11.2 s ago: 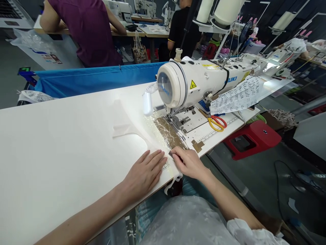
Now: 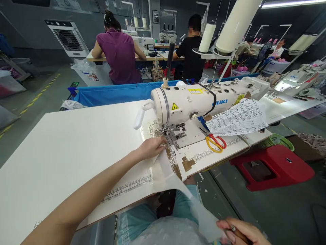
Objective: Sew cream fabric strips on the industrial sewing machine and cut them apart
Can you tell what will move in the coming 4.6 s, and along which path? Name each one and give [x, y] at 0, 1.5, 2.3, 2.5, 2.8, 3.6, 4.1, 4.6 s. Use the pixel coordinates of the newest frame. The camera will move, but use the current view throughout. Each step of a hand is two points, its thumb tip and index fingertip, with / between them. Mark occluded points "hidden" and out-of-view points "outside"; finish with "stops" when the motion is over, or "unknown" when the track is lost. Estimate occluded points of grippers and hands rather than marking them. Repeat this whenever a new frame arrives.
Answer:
cream fabric strip: [176, 182] [176, 180] [172, 175] [172, 176] [172, 175] [171, 175] [170, 175] [172, 166]
wooden-handled awl: hidden [236, 216] [171, 147] [171, 145] [171, 145] [170, 144] [171, 144] [186, 164]
left hand: [163, 146]/[165, 144] [168, 152]/[164, 139] [167, 150]/[167, 140] [167, 150]/[167, 140] [167, 149]/[166, 139] [167, 148]/[167, 139] stops

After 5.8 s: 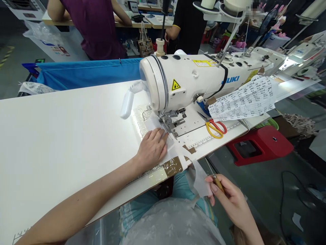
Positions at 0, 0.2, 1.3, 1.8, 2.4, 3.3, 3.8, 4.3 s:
cream fabric strip: [178, 151] [178, 149] [172, 154] [171, 151] [170, 152] [161, 137] [164, 148] [159, 143]
wooden-handled awl: [216, 180] [215, 179] [189, 170] [188, 172] [188, 168] [185, 148] [177, 143] [167, 136]
left hand: [167, 143]/[168, 134] [167, 144]/[168, 134] [159, 138]/[164, 130] [159, 134]/[162, 126] [163, 142]/[167, 134] [152, 131]/[163, 126] [158, 127]/[158, 130] [158, 127]/[158, 130]
right hand: [211, 183]/[205, 182] [209, 182]/[204, 181] [184, 176]/[180, 175] [185, 172]/[178, 175] [185, 168]/[177, 171] [181, 162]/[169, 157] [177, 148]/[176, 140] [169, 145]/[166, 138]

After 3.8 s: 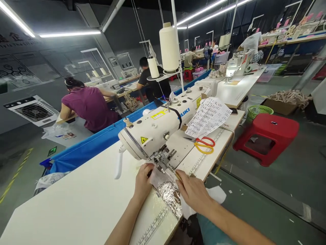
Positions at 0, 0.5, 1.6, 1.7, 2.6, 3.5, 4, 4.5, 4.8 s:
cream fabric strip: [167, 186] [161, 183] [161, 185] [161, 185] [175, 192] [189, 200] [184, 203] [181, 198] [178, 197]
wooden-handled awl: [177, 176] [166, 172] [165, 172] [165, 172] [194, 203] [207, 206] [197, 200] [192, 194] [185, 191]
left hand: [155, 168]/[156, 170] [155, 168]/[157, 171] [156, 168]/[155, 171] [156, 167]/[155, 171] [153, 174]/[162, 170] [157, 180]/[164, 168] [154, 178]/[161, 167] [154, 174]/[162, 168] [154, 173]/[161, 167]
right hand: [178, 181]/[175, 173] [171, 181]/[166, 175] [170, 181]/[166, 173] [170, 181]/[166, 173] [194, 204]/[189, 205] [201, 209]/[199, 214] [194, 206]/[190, 204] [188, 197]/[184, 198] [185, 194]/[180, 195]

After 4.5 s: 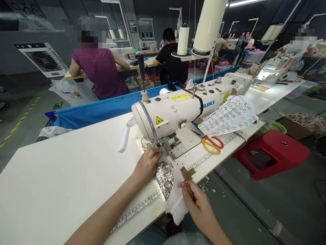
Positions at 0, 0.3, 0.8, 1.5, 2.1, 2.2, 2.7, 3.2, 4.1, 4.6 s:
cream fabric strip: [176, 187] [173, 186] [169, 179] [162, 179] [163, 174] [162, 172] [160, 168] stops
wooden-handled awl: [187, 186] [182, 183] [172, 170] [166, 169] [173, 167] [172, 163] [166, 155] stops
left hand: [154, 157]/[163, 154] [154, 156]/[162, 153] [155, 157]/[163, 154] [155, 156]/[162, 150] [154, 148]/[157, 151] stops
right hand: [184, 189]/[178, 188] [182, 185]/[176, 185] [177, 174]/[171, 171] [171, 174]/[164, 170] [176, 173]/[171, 167] [173, 168]/[172, 161] [169, 162]/[166, 157] stops

